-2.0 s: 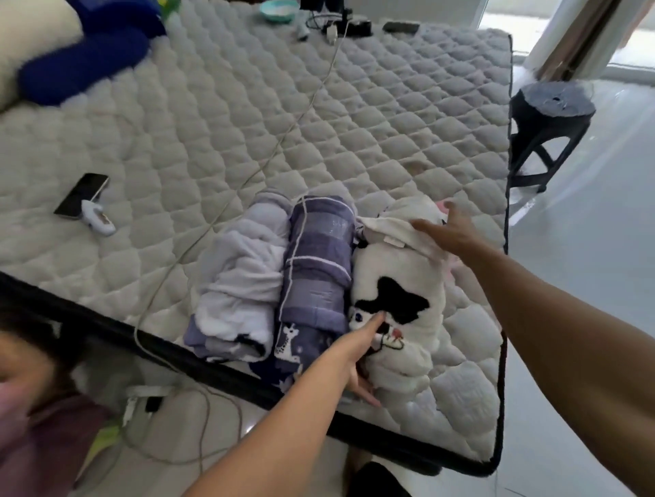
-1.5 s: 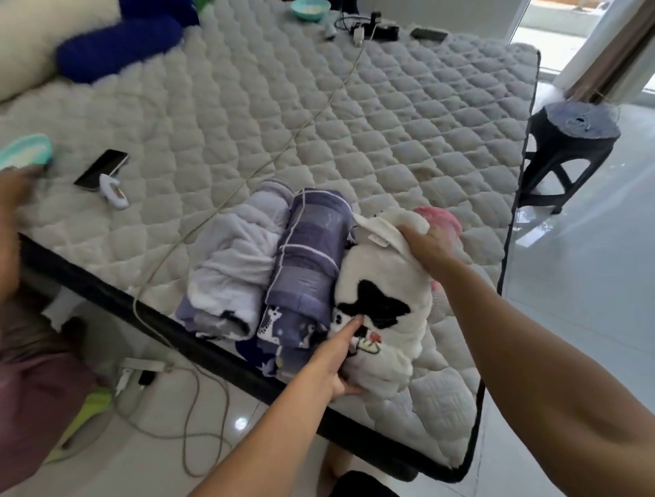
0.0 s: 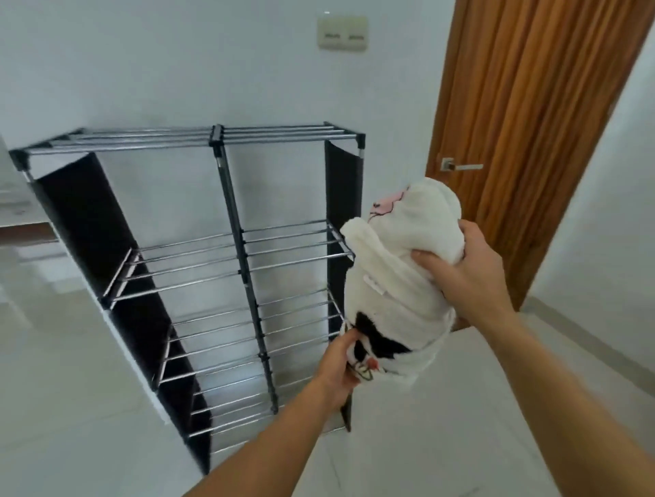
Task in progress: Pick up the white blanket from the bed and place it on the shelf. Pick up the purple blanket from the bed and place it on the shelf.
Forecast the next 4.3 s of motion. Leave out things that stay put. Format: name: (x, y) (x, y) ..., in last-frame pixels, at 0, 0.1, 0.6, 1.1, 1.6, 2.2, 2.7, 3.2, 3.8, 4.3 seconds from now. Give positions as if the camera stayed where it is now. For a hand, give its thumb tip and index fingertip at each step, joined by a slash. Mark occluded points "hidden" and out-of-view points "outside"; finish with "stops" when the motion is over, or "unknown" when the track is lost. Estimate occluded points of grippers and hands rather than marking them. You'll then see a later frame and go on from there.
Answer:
white cow-print blanket: (401, 282) (370, 268) (310, 218) (312, 229) (310, 220) (309, 210) (320, 235) stops
left hand: (368, 331)/(377, 338) (346, 311)/(359, 319) (299, 242)/(309, 249) (305, 222)/(310, 246) (306, 213)/(308, 228) (321, 235)/(314, 227) (468, 421)/(458, 420) unknown
right hand: (412, 248)/(443, 218) (379, 228)/(403, 199) (302, 175)/(315, 156) (299, 199)/(311, 187) (307, 196)/(317, 188) (341, 242)/(340, 234) outside unknown

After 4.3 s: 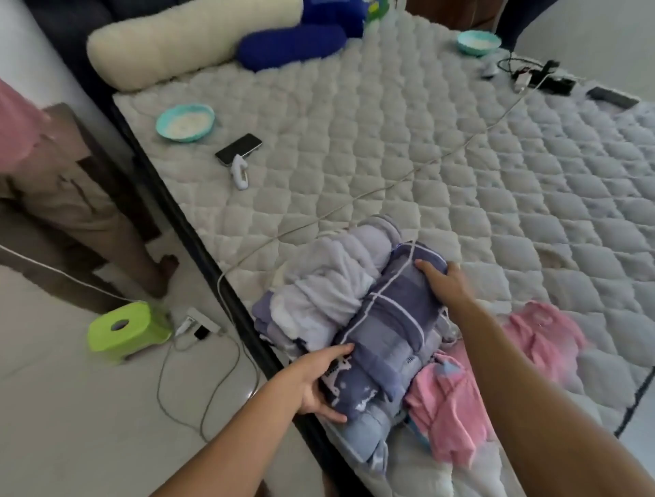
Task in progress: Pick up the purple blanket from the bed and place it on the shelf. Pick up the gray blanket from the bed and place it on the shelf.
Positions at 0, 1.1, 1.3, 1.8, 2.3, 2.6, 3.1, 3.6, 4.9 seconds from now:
purple blanket with white lines: (389, 323) outside hidden hidden hidden hidden hidden hidden hidden
left hand: (357, 349)/(356, 371) outside unknown

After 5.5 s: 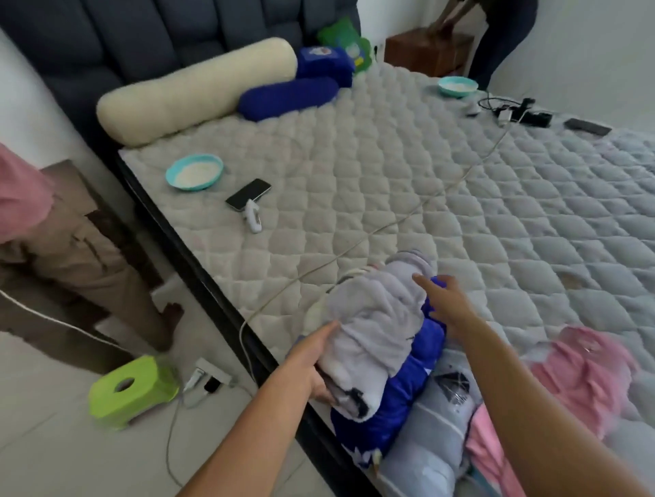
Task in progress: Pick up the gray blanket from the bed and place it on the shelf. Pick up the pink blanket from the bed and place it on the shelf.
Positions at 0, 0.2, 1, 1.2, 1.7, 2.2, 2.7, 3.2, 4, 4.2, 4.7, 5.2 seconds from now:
fluffy light gray blanket: (372, 328) (370, 327) (223, 440) outside hidden hidden hidden hidden hidden hidden hidden hidden
left hand: (352, 320)/(339, 345) (349, 316)/(339, 345) (157, 451)/(208, 450) outside unknown
right hand: (412, 274)/(429, 279) (394, 260)/(420, 263) (231, 348)/(263, 298) outside unknown

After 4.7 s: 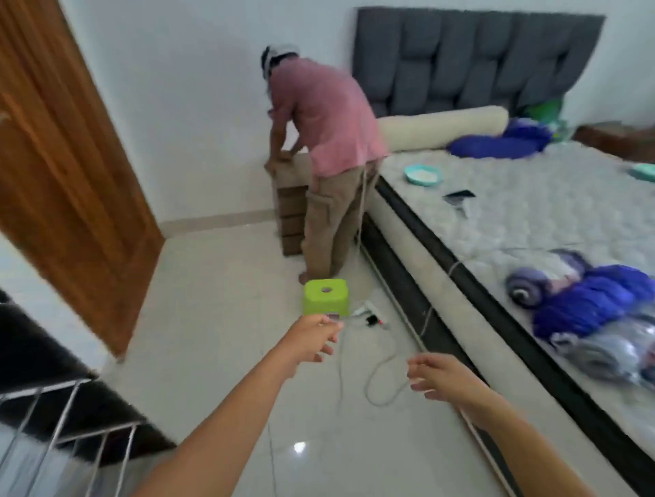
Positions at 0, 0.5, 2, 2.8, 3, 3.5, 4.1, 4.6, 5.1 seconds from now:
pink blanket: outside outside outside outside (564, 262) (159, 393) hidden hidden hidden
left hand: (340, 325)/(336, 331) outside outside (645, 327)/outside (542, 340)/(557, 338) (245, 491)/(243, 495) outside outside outside
right hand: (408, 372)/(402, 371) outside outside outside (611, 205)/(613, 186) (108, 386)/(97, 310) unknown

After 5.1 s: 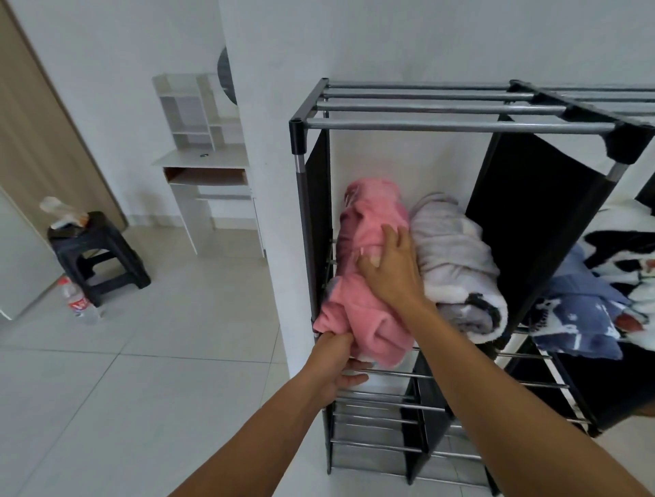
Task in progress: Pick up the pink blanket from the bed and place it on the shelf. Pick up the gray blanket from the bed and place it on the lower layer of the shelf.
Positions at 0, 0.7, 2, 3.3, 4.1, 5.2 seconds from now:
left hand: (361, 337)/(367, 339) (364, 327)/(372, 324) unknown

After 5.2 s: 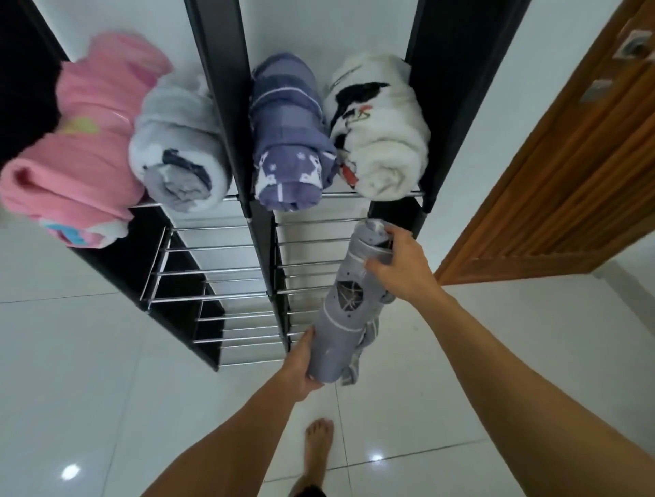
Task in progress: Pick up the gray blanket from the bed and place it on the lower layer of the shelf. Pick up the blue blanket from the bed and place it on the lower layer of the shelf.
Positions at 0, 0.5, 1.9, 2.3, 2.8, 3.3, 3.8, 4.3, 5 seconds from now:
gray blanket with diamond print: (350, 302) (348, 258) (360, 255) (360, 255) hidden hidden hidden hidden hidden
left hand: (317, 327)/(331, 341) (341, 288)/(337, 299) (383, 355)/(371, 357) outside unknown
right hand: (366, 263)/(382, 230) (342, 230)/(353, 220) (407, 320)/(409, 314) outside unknown

